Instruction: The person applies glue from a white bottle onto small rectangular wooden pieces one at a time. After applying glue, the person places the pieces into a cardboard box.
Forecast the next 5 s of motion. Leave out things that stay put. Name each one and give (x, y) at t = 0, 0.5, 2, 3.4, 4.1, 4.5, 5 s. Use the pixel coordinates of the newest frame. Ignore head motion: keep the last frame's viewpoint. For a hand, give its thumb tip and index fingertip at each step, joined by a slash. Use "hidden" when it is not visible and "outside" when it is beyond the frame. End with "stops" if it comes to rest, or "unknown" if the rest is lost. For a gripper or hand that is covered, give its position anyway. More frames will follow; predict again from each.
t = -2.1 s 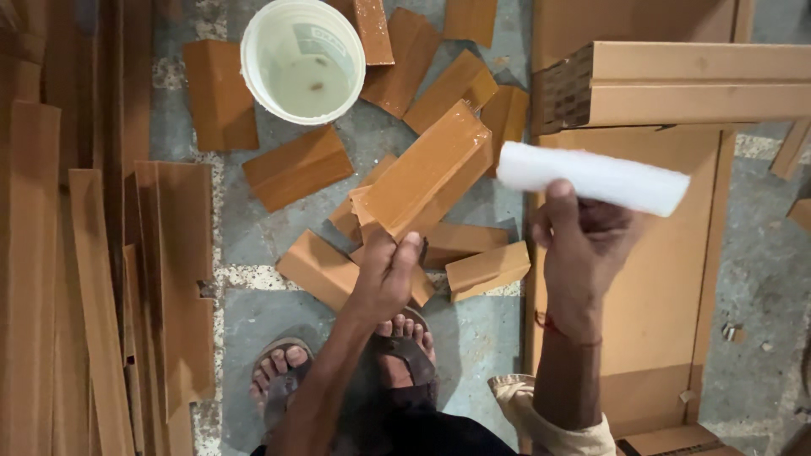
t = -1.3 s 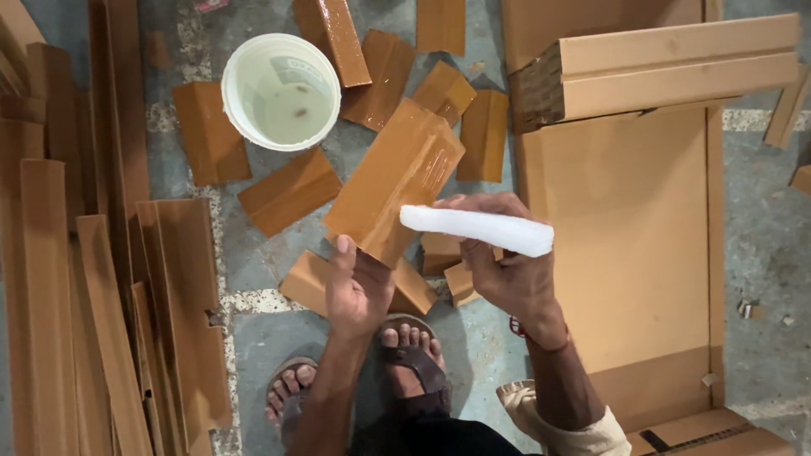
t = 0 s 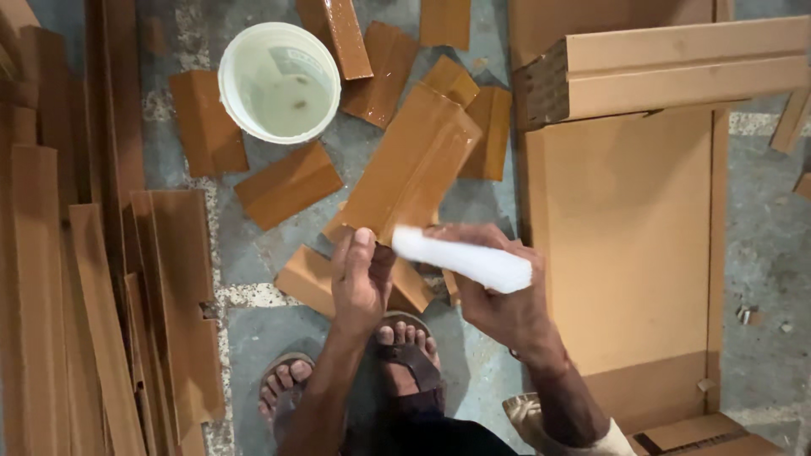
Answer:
white foam strip: (463, 258) (467, 245) (476, 231) (477, 266) (448, 259) (546, 149) (532, 179)
left hand: (364, 235)/(383, 233) (361, 231)/(374, 227) (386, 234)/(403, 237) (361, 227)/(376, 220) (355, 220)/(374, 216) (363, 226)/(379, 219) (358, 234)/(373, 226)
right hand: (456, 251)/(451, 226) (458, 240)/(448, 219) (467, 236)/(457, 206) (456, 262)/(443, 221) (447, 263)/(431, 230) (531, 149)/(538, 122) (528, 187)/(518, 156)

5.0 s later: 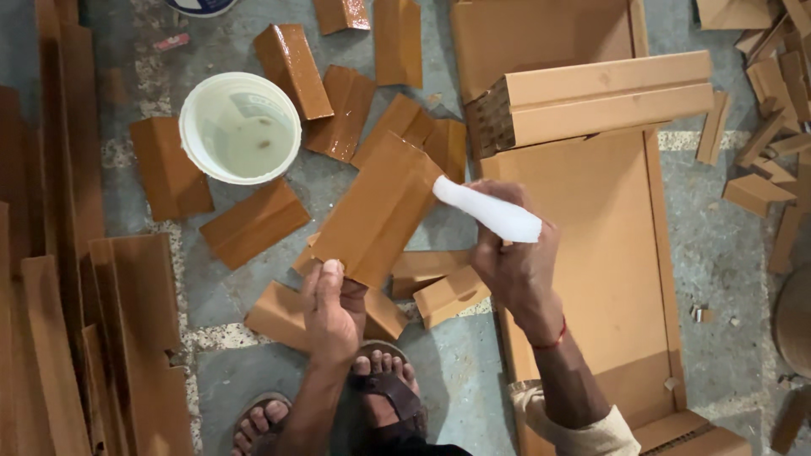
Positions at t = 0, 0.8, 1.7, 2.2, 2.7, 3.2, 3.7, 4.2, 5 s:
white foam strip: (488, 210) (447, 263) (519, 176) (472, 254) (440, 277) (458, 249) (503, 264) (412, 223) (395, 321)
short brown cardboard angle piece: (379, 210) (376, 206) (391, 214) (387, 208) (377, 206) (384, 204) (331, 223) (274, 208) (369, 211)
short brown cardboard angle piece: (324, 248) (324, 248) (324, 248) (324, 248) (324, 248) (324, 248) (324, 248) (350, 248) (339, 309)
short brown cardboard angle piece: hidden hidden hidden hidden hidden hidden hidden (355, 261) (338, 323)
left hand: (331, 271)/(345, 263) (331, 264)/(344, 260) (362, 284)/(371, 301) (349, 281)/(356, 279) (342, 273)/(353, 270) (346, 261)/(358, 252) (285, 249)/(301, 245) (194, 261)/(205, 249) (328, 199)/(344, 205)
right hand: (486, 217)/(474, 190) (449, 261)/(445, 231) (486, 169)/(509, 150) (450, 261)/(454, 235) (430, 281)/(423, 260) (444, 254)/(438, 232) (479, 264)/(488, 246) (405, 232)/(393, 218) (388, 336)/(370, 299)

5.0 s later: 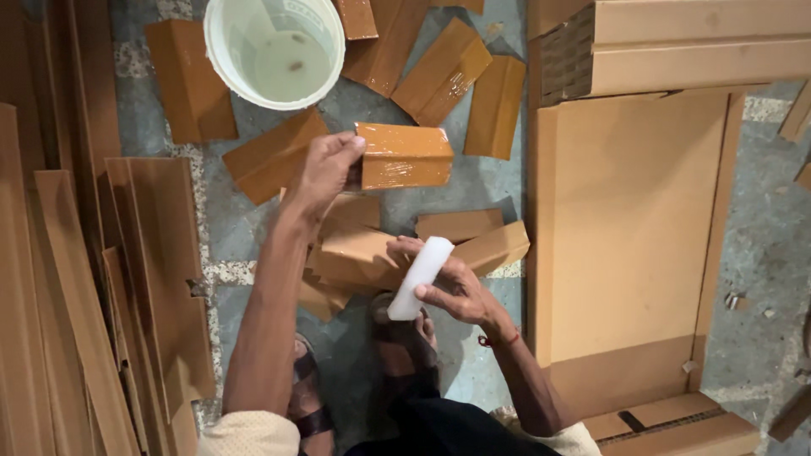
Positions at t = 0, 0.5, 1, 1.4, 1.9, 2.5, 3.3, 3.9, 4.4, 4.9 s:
white foam strip: (421, 279) (485, 235) (469, 215) (439, 148) (231, 36) (261, 65) (271, 70) (310, 19) (342, 70) (250, 183)
short brown cardboard angle piece: (403, 156) (398, 172) stops
short brown cardboard angle piece: (361, 257) (368, 250) (370, 260) (355, 262) (335, 261) (333, 272) (334, 220) (227, 210) (229, 203) (263, 214)
short brown cardboard angle piece: (359, 271) (366, 264) (367, 275) (349, 278) (337, 282) (320, 289) (296, 304) stops
left hand: (364, 137)/(380, 146) (340, 225)/(302, 230) (353, 240)/(327, 233) (336, 230)/(331, 222) (336, 235)/(343, 231) (338, 241)/(327, 239) (308, 228)/(306, 208) (158, 200)/(204, 169) (156, 193)/(211, 158) (210, 196)/(245, 180)
right hand: (412, 294)/(396, 252) (482, 247)/(462, 233) (461, 224)/(467, 208) (423, 167)/(433, 139) (238, 44)/outside (292, 81)/(267, 59) (279, 75)/(280, 51) outside/(348, 5) (371, 23)/(365, 43) (260, 184)/(238, 153)

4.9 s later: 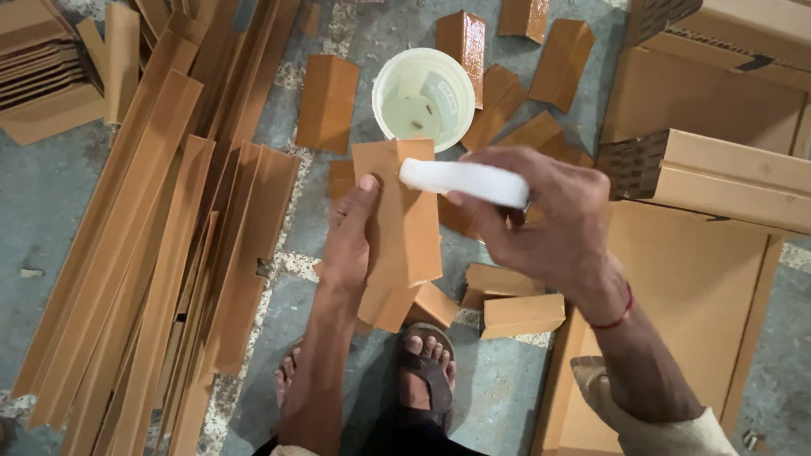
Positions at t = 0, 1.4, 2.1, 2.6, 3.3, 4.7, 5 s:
white foam strip: (464, 181) (512, 202) (554, 201) (487, 293) (498, 288) (486, 283) (554, 272)
short brown cardboard angle piece: (399, 213) (422, 232) (419, 227) (416, 223) (403, 215) (409, 216) (405, 196)
left hand: (366, 186)/(391, 182) (399, 196)/(420, 184) (390, 193)/(411, 189) (383, 192)/(406, 190) (359, 189)/(385, 180) (373, 187)/(396, 178) (358, 184)/(348, 162)
right hand: (466, 184)/(472, 157) (504, 204)/(510, 202) (542, 198)/(553, 188) (488, 294)/(478, 283) (499, 284)/(493, 280) (494, 287)/(475, 265) (538, 283)/(543, 263)

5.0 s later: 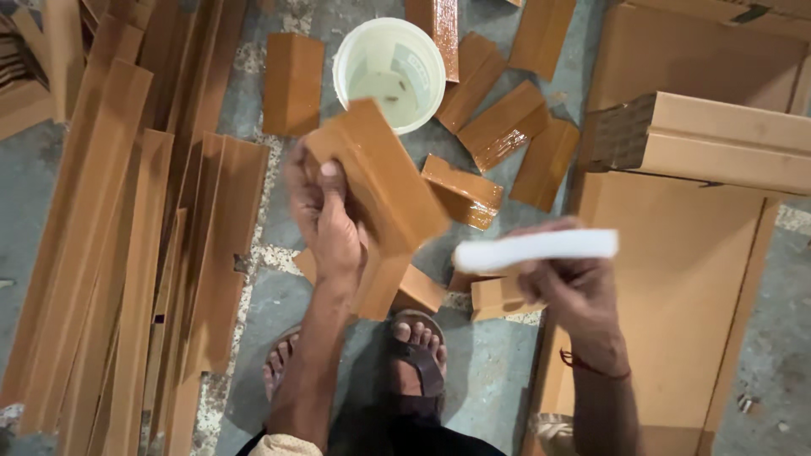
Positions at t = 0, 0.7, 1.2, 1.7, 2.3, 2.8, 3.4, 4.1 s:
white foam strip: (536, 248) (539, 184) (602, 192) (515, 214) (540, 72) (383, 82) (446, 23) (464, 60)
short brown cardboard angle piece: (378, 177) (426, 159) (436, 161) (435, 166) (278, 92) (242, 91) (290, 99) (330, 102)
left hand: (326, 168)/(315, 145) (416, 232)/(419, 194) (415, 231)/(416, 200) (419, 225)/(434, 202) (253, 197)/(256, 142) (228, 184)/(220, 148) (260, 183)/(265, 151) (300, 176)/(300, 149)
right hand: (519, 260)/(524, 240) (523, 184)/(543, 177) (575, 191)/(601, 187) (498, 224)/(508, 213) (517, 96)/(523, 73) (393, 94)/(381, 77) (450, 36)/(457, 31) (467, 57)/(470, 54)

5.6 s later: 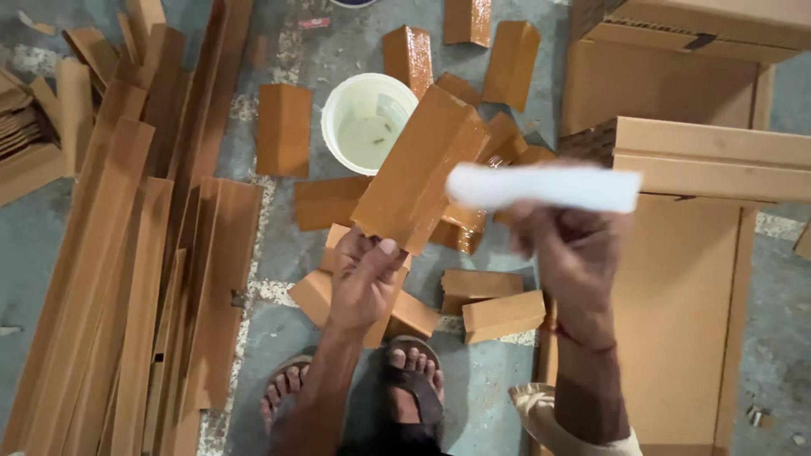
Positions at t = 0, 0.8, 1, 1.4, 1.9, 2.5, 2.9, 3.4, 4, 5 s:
white foam strip: (542, 187) (483, 254) (555, 218) (498, 238) (505, 225) (527, 201) (564, 213) (547, 228) (532, 256) (590, 186)
short brown cardboard angle piece: (421, 168) (426, 165) (445, 167) (446, 170) (443, 167) (442, 172) (449, 171) (452, 170) (444, 172) (458, 192)
left hand: (386, 244)/(389, 212) (380, 239)/(401, 214) (396, 240)/(417, 222) (409, 238)/(424, 239) (402, 230)/(417, 223) (391, 229)/(402, 224) (391, 230)/(403, 228) (402, 228)/(413, 232) (401, 227)/(416, 236) (413, 245)/(427, 250)
right hand: (512, 197)/(521, 173) (484, 265)/(476, 247) (524, 224)/(532, 203) (495, 241)/(485, 226) (501, 228)/(495, 210) (511, 210)/(517, 190) (541, 218)/(542, 206) (534, 230)/(534, 211) (517, 247)/(513, 231) (566, 194)/(578, 178)

